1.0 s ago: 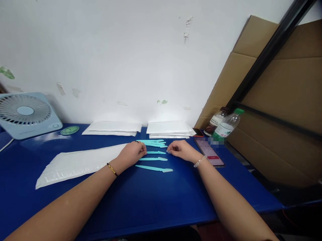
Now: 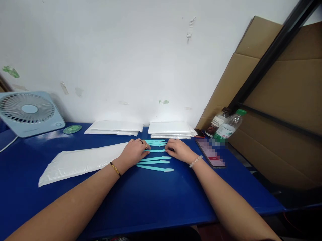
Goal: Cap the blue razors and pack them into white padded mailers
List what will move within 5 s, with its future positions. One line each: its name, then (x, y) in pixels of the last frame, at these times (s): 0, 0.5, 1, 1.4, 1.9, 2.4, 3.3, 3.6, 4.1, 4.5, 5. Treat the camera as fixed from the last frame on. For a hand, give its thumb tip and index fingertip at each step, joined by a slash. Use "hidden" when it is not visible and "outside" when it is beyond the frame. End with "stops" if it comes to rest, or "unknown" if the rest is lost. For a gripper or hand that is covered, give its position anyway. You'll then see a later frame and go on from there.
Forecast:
blue razor: (152, 151) (154, 153) (153, 153) (154, 153) (153, 154) (153, 154) (154, 153) (156, 157) stops
blue razor: hidden hidden hidden hidden hidden hidden hidden hidden (152, 144) (152, 151) (152, 150)
clear razor cap: hidden (184, 146) (183, 152) (174, 153) (171, 153) (170, 154) (166, 153) (167, 157) stops
clear razor cap: hidden hidden hidden hidden hidden hidden hidden hidden (177, 148) (169, 151) (170, 151)
left hand: (149, 151)/(149, 150) (149, 152)/(146, 157) (149, 152)/(146, 157) (149, 152)/(146, 157) (148, 152)/(146, 156) (149, 152)/(147, 156) (148, 152)/(147, 156) (151, 154)/(150, 157) (147, 148)/(148, 145) (146, 149)/(145, 151) (146, 148)/(142, 152)
right hand: (167, 150)/(166, 152) (189, 148)/(184, 146) (185, 156)/(185, 153) (175, 155)/(175, 152) (175, 154)/(175, 153) (174, 156)/(173, 155) (171, 153)/(170, 154) (173, 154)/(171, 155) (181, 150)/(179, 150) (173, 151)/(171, 152) (172, 151)/(171, 150)

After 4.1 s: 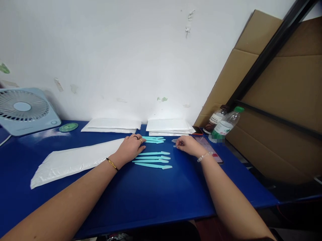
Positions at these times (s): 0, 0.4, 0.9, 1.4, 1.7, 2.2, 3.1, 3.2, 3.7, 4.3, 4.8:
blue razor: (150, 141) (150, 149) (150, 148) (150, 147) (151, 148) (154, 155) stops
blue razor: hidden hidden hidden hidden hidden (151, 140) (151, 148) (151, 147) (151, 148) (153, 153) (153, 153)
clear razor cap: (175, 146) (168, 148) (168, 148) (166, 147) (165, 148) (167, 154) (167, 154) (167, 154) (167, 154) hidden hidden
clear razor cap: hidden hidden hidden hidden hidden (175, 140) (170, 146) (170, 146) (164, 147) (165, 152) (165, 152)
clear razor cap: hidden hidden hidden hidden hidden hidden hidden hidden hidden (177, 141) (169, 145)
left hand: (145, 146)/(146, 143) (144, 147)/(143, 149) (144, 146)/(141, 150) (145, 145)/(140, 150) (145, 146)/(141, 150) (145, 147)/(147, 145) (145, 147)/(144, 149) (144, 147)/(144, 149) (146, 147)/(144, 151) (144, 144)/(146, 141) (144, 144)/(142, 148)
right hand: (179, 147)/(177, 148) (171, 149)/(169, 149) (170, 148)/(169, 148) (169, 147)/(167, 150) (168, 148)/(167, 150) (178, 142)/(175, 144) (173, 146)/(172, 148) (173, 146)/(171, 147) (168, 147)/(166, 148) (181, 142)/(179, 141) (172, 147)/(172, 146)

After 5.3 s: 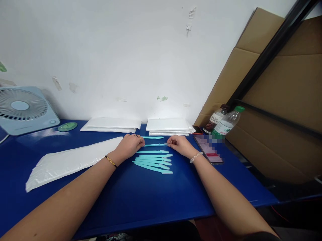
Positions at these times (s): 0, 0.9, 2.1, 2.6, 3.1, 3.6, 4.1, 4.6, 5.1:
blue razor: hidden (150, 142) (154, 148) (154, 148) (154, 148) (154, 148) (154, 148) (154, 148) hidden
blue razor: (151, 137) (151, 137) (149, 141) (150, 143) (150, 143) (151, 143) (152, 143) (152, 144) hidden
clear razor cap: hidden hidden (176, 139) (169, 141) (171, 140) (168, 139) (166, 142) (162, 144) hidden
right hand: (170, 145)/(168, 145) (181, 142)/(180, 143) (180, 138)/(177, 137) (173, 140)/(170, 141) (173, 141)/(170, 140) (173, 140)/(169, 140) (169, 142)/(167, 143) (164, 143)/(161, 144) (155, 171)/(154, 151)

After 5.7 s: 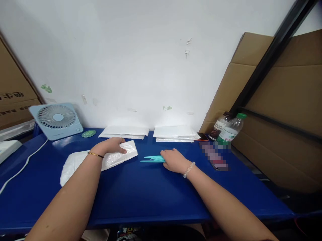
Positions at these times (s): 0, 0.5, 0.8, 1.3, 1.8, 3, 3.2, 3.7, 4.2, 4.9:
white padded mailer: (100, 161) (132, 136) (139, 174) (139, 163) (136, 158) (137, 141) (134, 147) (145, 154) (155, 138) (173, 128)
bunch of blue razors: (155, 159) (173, 138) (174, 138) (173, 147) (171, 151) hidden hidden hidden hidden hidden
left hand: (127, 151)/(126, 145) (121, 128)/(121, 130) (129, 140)/(132, 137) (146, 168)/(156, 144) (149, 163)/(154, 140) (144, 139)/(143, 121) (138, 140)/(144, 126) (141, 155)/(159, 141) (145, 134)/(152, 133) (131, 134)/(131, 135)
right hand: (166, 161)/(163, 158) (169, 142)/(168, 142) (173, 144)/(172, 144) (179, 150)/(178, 150) (182, 149)/(179, 149) (157, 116)/(147, 102) (153, 120)/(141, 101) (149, 137)/(149, 135) (166, 116)/(171, 123) (151, 136)/(150, 127)

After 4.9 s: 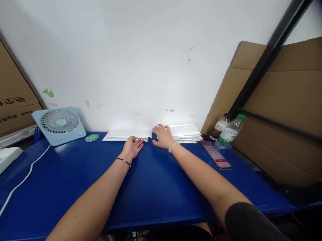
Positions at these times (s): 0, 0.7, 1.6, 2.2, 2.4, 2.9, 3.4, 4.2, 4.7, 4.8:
white padded mailer: (128, 134) (143, 141) (126, 146) (115, 149) stops
bunch of blue razors: hidden hidden (155, 157) (164, 164) (172, 163) (174, 162) (171, 169) stops
right hand: (155, 138)/(154, 129) (165, 155)/(161, 149) (163, 162)/(159, 154) (169, 165)/(163, 153) (178, 152)/(173, 150) (176, 155)/(172, 153) (170, 156)/(170, 157) (173, 161)/(174, 159) (178, 156)/(179, 156) (180, 155)/(181, 154)

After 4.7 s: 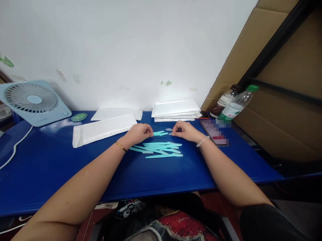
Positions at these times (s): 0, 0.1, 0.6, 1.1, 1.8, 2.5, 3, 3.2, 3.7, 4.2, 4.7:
blue razor: hidden hidden (163, 141) (157, 135) (157, 134) hidden hidden hidden hidden hidden hidden
blue razor: hidden hidden hidden hidden hidden (159, 138) (154, 133) hidden hidden hidden hidden
blue razor: hidden hidden hidden hidden hidden hidden (162, 149) (159, 146) (154, 133) hidden hidden
blue razor: hidden hidden hidden hidden hidden hidden hidden hidden (151, 150) (158, 143) (154, 133)
left hand: (153, 135)/(151, 136) (152, 135)/(151, 135) (162, 143)/(159, 142) (154, 136)/(151, 136) (153, 135)/(152, 136) (157, 140)/(155, 140) (152, 137)/(152, 133) (158, 139)/(156, 137) (152, 135)/(152, 131) (158, 139)/(156, 139) (152, 134)/(151, 131)
right hand: (172, 135)/(173, 134) (174, 133)/(175, 132) (174, 147)/(175, 144) (172, 136)/(175, 135) (172, 135)/(174, 135) (170, 139)/(173, 139) (174, 149)/(175, 146) (172, 147)/(174, 146) (174, 135)/(176, 135) (165, 144)/(167, 143) (174, 135)/(177, 134)

